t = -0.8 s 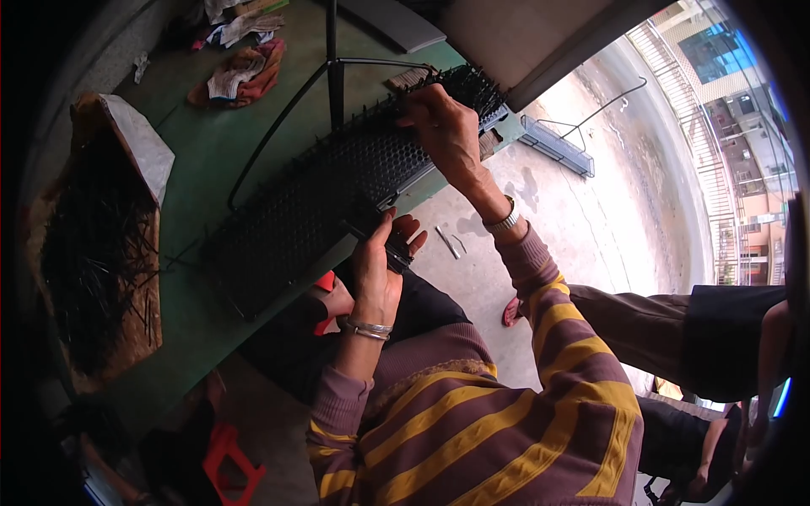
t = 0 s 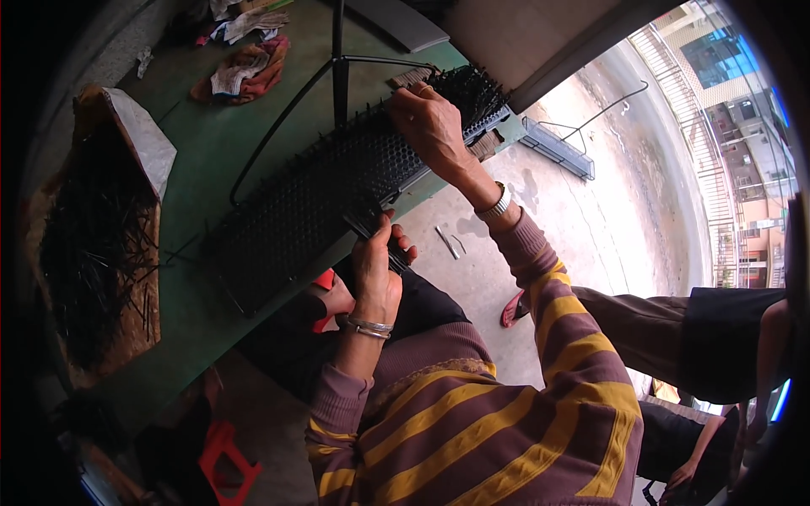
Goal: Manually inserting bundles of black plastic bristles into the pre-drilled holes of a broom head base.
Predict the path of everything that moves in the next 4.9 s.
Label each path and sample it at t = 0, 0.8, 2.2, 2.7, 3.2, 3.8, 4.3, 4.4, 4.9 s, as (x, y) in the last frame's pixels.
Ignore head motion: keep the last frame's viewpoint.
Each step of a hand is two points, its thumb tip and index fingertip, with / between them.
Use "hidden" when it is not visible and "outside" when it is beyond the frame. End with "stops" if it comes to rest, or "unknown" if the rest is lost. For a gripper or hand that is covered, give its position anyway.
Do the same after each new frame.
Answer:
small black bristle tuft: hidden hidden (410, 202) (422, 125) (418, 122) hidden hidden hidden hidden
right hand: (396, 111)/(396, 108) (392, 155)/(390, 144) (416, 174)/(414, 173) (434, 108)/(436, 107) (428, 106)/(431, 106) (421, 112)/(419, 108) (415, 117)/(412, 115) (415, 119)/(413, 116) (397, 112)/(398, 108)

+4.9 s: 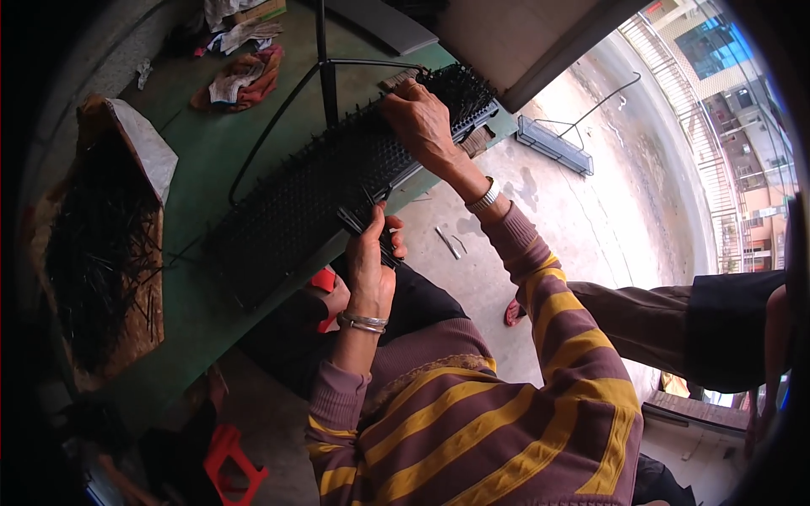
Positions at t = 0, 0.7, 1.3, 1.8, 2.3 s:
left hand: (376, 205)/(386, 203) (401, 211)/(401, 209) (383, 201)/(391, 199) (381, 211)/(390, 207) (380, 211)/(390, 207)
right hand: (386, 112)/(387, 108) (400, 178)/(394, 181) (445, 116)/(446, 111) (435, 109)/(435, 106) (422, 107)/(421, 108)

